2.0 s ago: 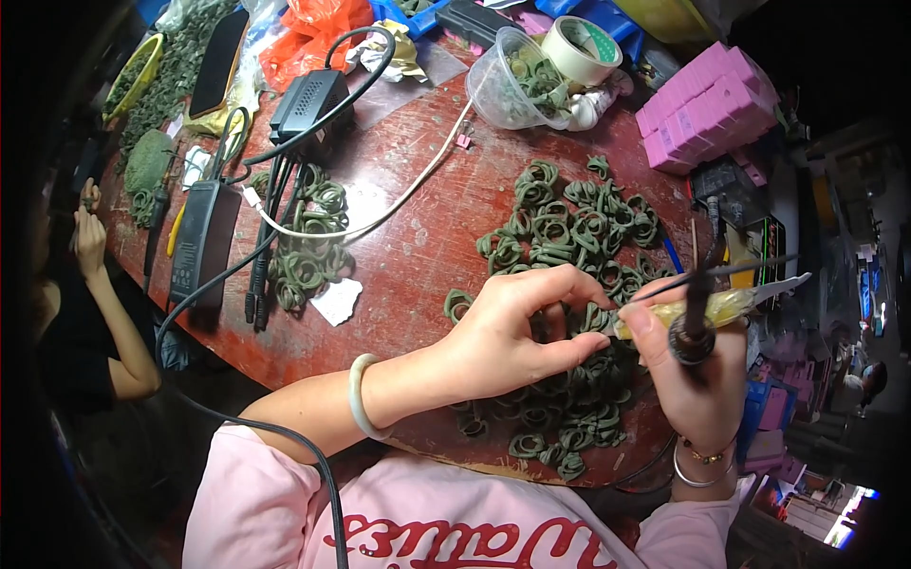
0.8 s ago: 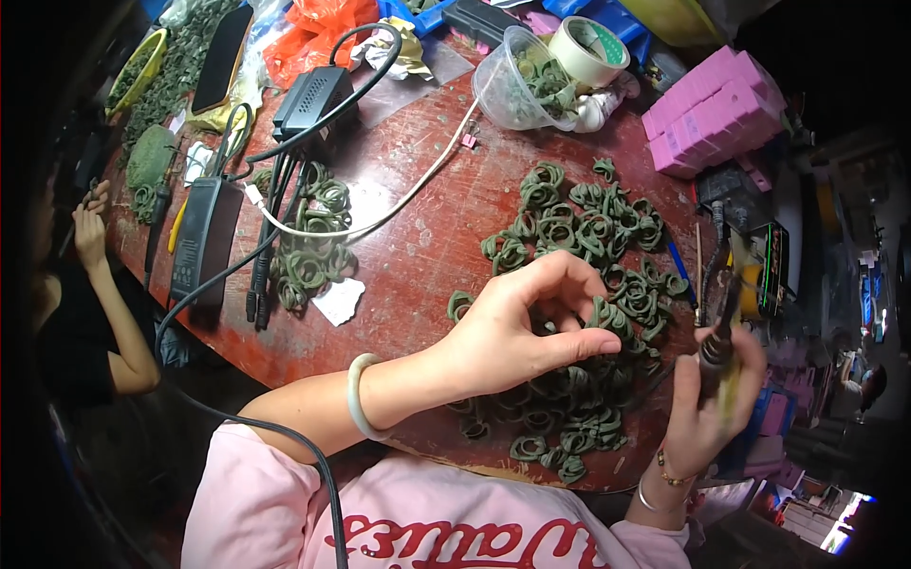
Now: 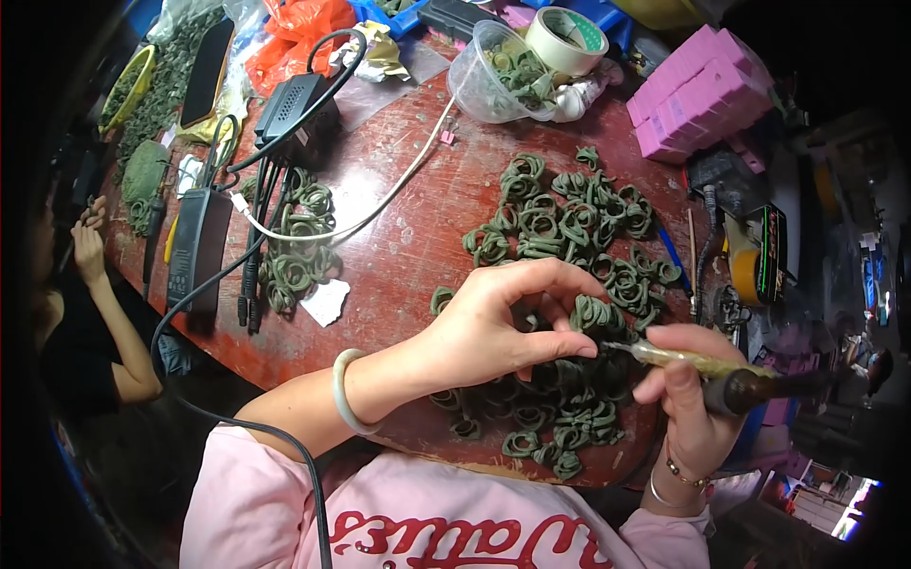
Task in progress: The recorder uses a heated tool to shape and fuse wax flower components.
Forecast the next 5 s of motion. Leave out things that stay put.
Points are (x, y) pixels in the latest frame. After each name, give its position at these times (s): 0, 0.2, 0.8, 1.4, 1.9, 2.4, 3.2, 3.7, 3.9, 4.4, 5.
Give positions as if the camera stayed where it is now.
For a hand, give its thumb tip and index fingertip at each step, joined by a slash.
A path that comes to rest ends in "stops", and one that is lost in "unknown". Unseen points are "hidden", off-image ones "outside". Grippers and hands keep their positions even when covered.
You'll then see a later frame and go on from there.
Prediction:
black soldering iron: (740, 391) (706, 367) (720, 360) (683, 368) (653, 363) (651, 360) (684, 367) (681, 350) (687, 349) (717, 362) (694, 373)
yellow-handled scalpel: (697, 364) (683, 341) (693, 338) (703, 393) (679, 390) (679, 388) (700, 391) (694, 388) (698, 386) (732, 384) (689, 345)
green wax ring cluster: (595, 317) (593, 314) (597, 324) (585, 302) (582, 301) (582, 300) (585, 295) (585, 286) (592, 290) (586, 281) (588, 296)
left hand: (588, 353)/(595, 295) (588, 347)/(599, 293) (591, 351)/(592, 312) (588, 329)/(596, 282) (584, 326)/(587, 282) (584, 326)/(585, 282) (583, 321)/(589, 279) (578, 307)/(586, 253) (587, 312)/(597, 266) (568, 275)/(583, 278) (581, 319)/(592, 283)
right hand: (672, 359)/(659, 336) (632, 344)/(642, 318) (636, 353)/(639, 333) (657, 390)/(696, 350) (635, 373)/(667, 349) (634, 370)/(667, 350) (665, 378)/(688, 354) (662, 360)/(689, 341) (666, 360)/(692, 340) (665, 346)/(683, 321) (635, 332)/(649, 302)

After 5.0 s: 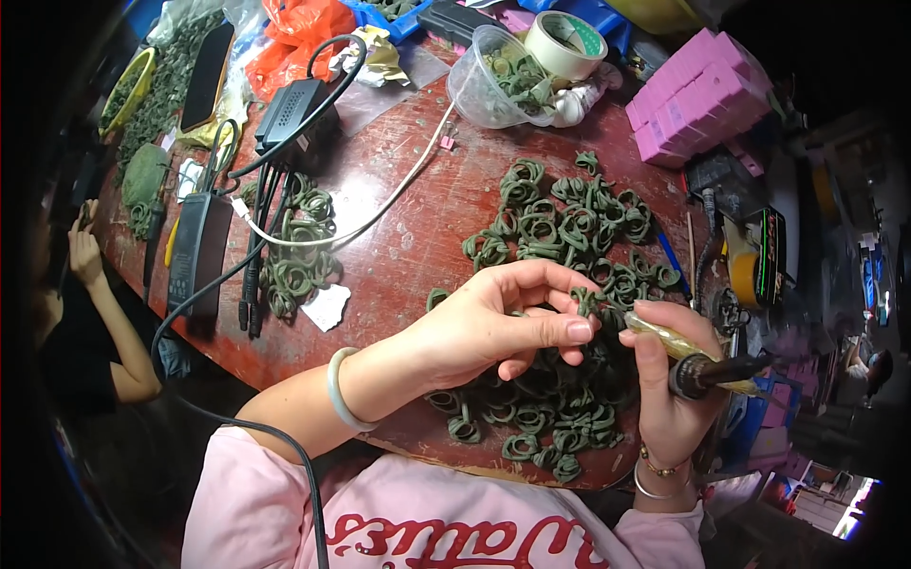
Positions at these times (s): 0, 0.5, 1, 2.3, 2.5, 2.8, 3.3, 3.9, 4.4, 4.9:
black soldering iron: (692, 377) (678, 375) (737, 365) (650, 372) (645, 375) (644, 375) (637, 374) (638, 371) (649, 376) (640, 374)
yellow-handled scalpel: (686, 350) (671, 346) (703, 341) (675, 401) (672, 403) stops
left hand: (579, 325)/(590, 288) (587, 342)/(587, 301) (584, 334)/(592, 282) (564, 337)/(562, 315) (565, 338)/(560, 316) (568, 337)/(560, 318) (573, 338)/(557, 320) (570, 346)/(558, 326) (571, 342)/(568, 320) (568, 341)/(559, 319)
right hand: (632, 337)/(647, 307) (620, 338)/(631, 312) (675, 335)/(676, 318) (636, 385)/(667, 362) (631, 387)/(664, 365) (628, 388)/(662, 366) (625, 387)/(658, 365) (625, 384)/(661, 364) (633, 388)/(667, 368) (624, 387)/(660, 368)

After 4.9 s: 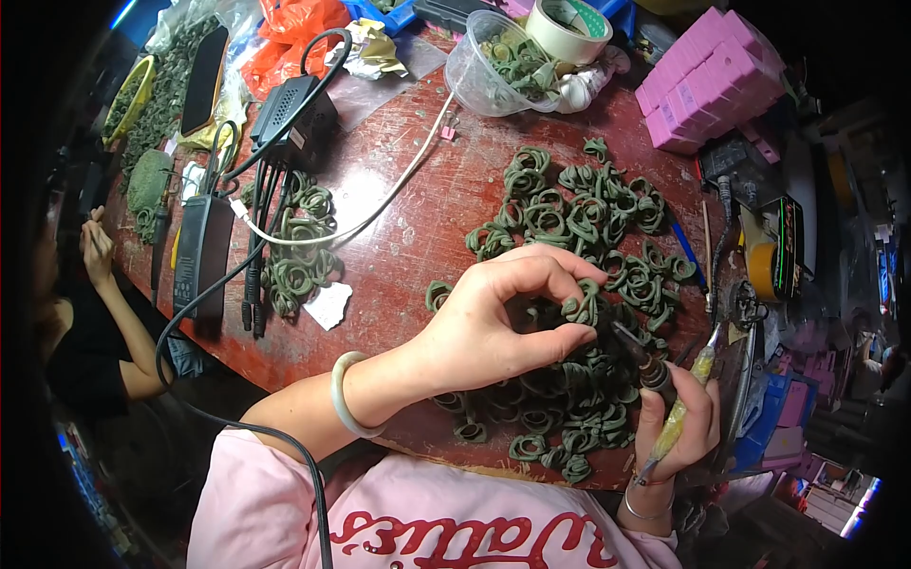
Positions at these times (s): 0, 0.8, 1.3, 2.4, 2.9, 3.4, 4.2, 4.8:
black soldering iron: (653, 373) (652, 369) (675, 377) (656, 371) (667, 376) (660, 372) (662, 372) (649, 371)
left hand: (576, 338)/(567, 316) (580, 342)/(571, 320) (581, 349)/(579, 330) (580, 345)/(577, 325) (585, 328)/(593, 304) (583, 328)/(594, 305) (583, 335)/(589, 315) (588, 335)/(583, 319)
right hand: (636, 387)/(674, 367) (635, 383)/(674, 363) (655, 387)/(693, 369) (637, 383)/(677, 365) (648, 388)/(684, 368) (640, 385)/(679, 366) (642, 383)/(681, 366) (632, 383)/(672, 363)

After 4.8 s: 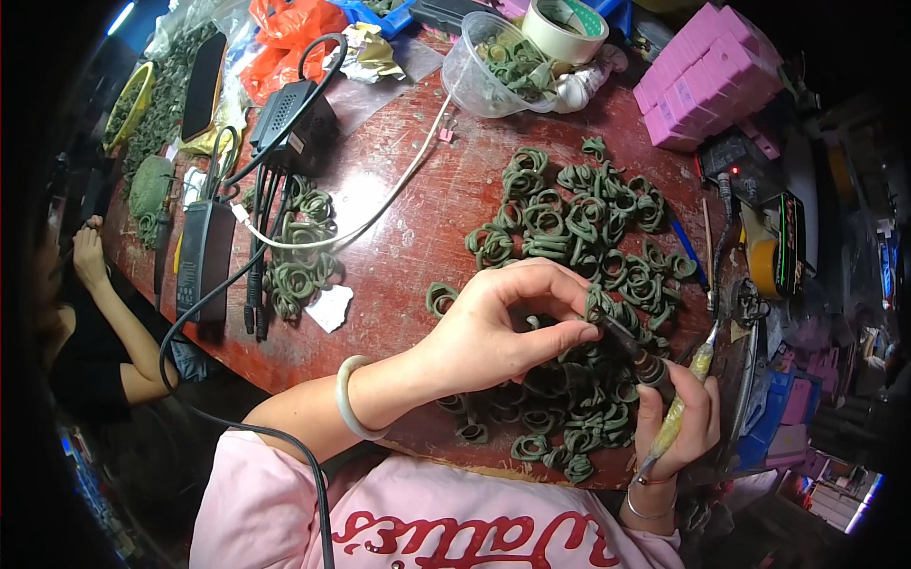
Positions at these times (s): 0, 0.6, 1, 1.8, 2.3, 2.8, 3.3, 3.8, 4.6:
black soldering iron: (651, 370) (679, 384) (673, 376) (652, 367) (654, 366) (655, 366) (655, 367) (656, 366) (678, 373)
yellow-handled scalpel: (680, 404) (702, 404) (700, 401) (682, 402) (681, 403) (683, 402) (683, 402) (684, 401) (701, 400)
right hand: (633, 383)/(674, 362) (661, 398)/(694, 374) (656, 388)/(693, 369) (637, 379)/(675, 363) (640, 379)/(677, 362) (641, 377)/(677, 361) (640, 379)/(678, 363) (642, 376)/(678, 362) (664, 385)/(695, 369)

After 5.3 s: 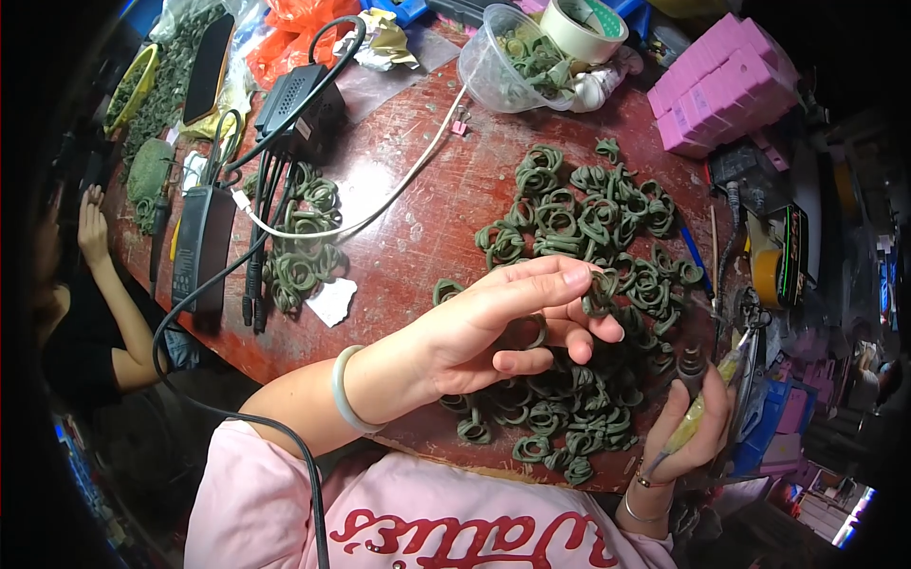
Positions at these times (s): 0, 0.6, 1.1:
black soldering iron: (690, 366) (669, 372) (667, 370)
left hand: (574, 264)/(603, 275) (575, 281)/(603, 282) (582, 306)/(606, 281)
right hand: (677, 375)/(713, 366) (657, 385)/(690, 365) (657, 382)/(689, 366)

